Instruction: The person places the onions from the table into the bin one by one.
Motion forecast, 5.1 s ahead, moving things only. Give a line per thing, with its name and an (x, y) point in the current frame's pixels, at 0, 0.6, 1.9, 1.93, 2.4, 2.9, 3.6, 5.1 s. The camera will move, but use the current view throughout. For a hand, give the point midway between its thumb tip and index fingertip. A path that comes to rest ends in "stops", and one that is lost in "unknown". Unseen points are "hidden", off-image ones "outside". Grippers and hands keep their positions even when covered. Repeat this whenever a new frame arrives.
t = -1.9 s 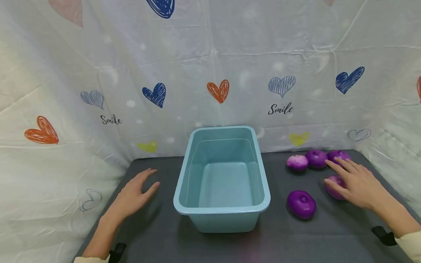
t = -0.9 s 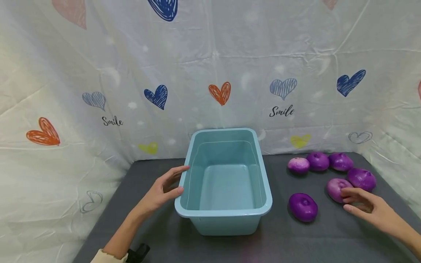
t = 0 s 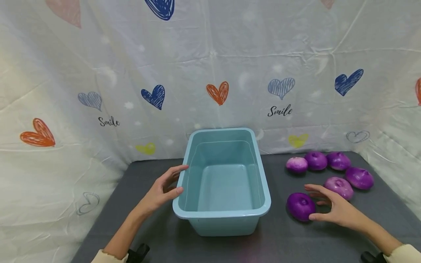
purple onion with pale underside: (301, 207) (301, 206) (303, 163) (302, 161) (283, 149) (258, 146) (225, 200) (225, 200)
right hand: (291, 197) (285, 200) (291, 160) (291, 158) (273, 146) (247, 144) (258, 152) (327, 174)

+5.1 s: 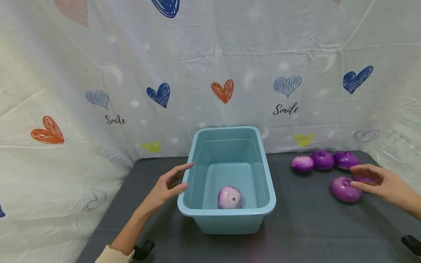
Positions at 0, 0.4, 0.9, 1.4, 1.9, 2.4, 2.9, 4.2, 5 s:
light purple onion: (345, 189) (345, 189) (345, 188) (342, 188) (342, 186) (328, 172) (306, 158) (251, 142) (241, 197)
right hand: (334, 174) (330, 181) (325, 181) (320, 184) (320, 182) (312, 169) (292, 154) (240, 140) (238, 145)

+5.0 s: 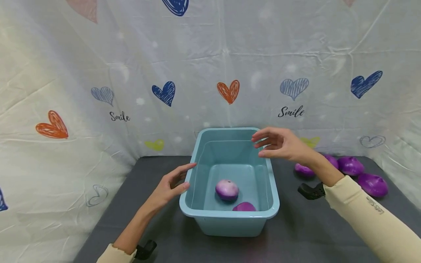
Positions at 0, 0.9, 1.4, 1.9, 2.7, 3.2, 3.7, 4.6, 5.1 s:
right hand: (243, 146) (284, 154) (318, 158) (341, 165) (367, 175) (366, 176) (361, 174) (348, 176) (348, 172)

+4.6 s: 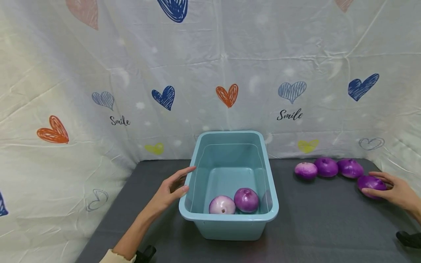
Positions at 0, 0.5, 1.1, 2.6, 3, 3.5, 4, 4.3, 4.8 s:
purple onion with pale underside: (372, 186) (373, 182) (357, 172) (293, 154) (281, 151) (261, 156) (254, 162) (228, 210) (228, 210)
right hand: (348, 178) (348, 174) (335, 165) (275, 151) (263, 149) (245, 155) (240, 156) (252, 153) (274, 157)

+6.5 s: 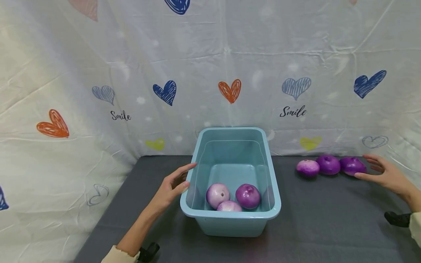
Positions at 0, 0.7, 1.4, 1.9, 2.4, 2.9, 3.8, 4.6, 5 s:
purple onion with pale underside: (353, 167) (353, 167) (356, 166) (359, 166) (356, 164) (348, 164) (319, 159) (291, 149) (277, 148)
right hand: (341, 162) (334, 161) (333, 163) (338, 161) (334, 160) (329, 160) (305, 155) (280, 147) (266, 146)

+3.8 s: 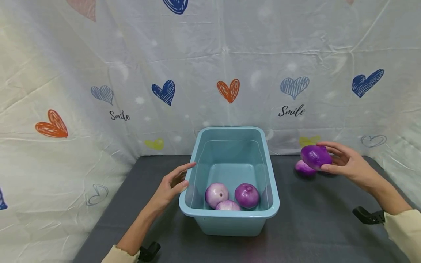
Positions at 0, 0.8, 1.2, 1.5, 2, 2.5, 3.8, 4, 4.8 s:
purple onion with pale underside: (316, 157) (289, 147) (275, 147) (264, 148) (228, 193) stops
right hand: (303, 154) (278, 146) (265, 146) (253, 147) (254, 148) (273, 152) (326, 159) (326, 161) (314, 161)

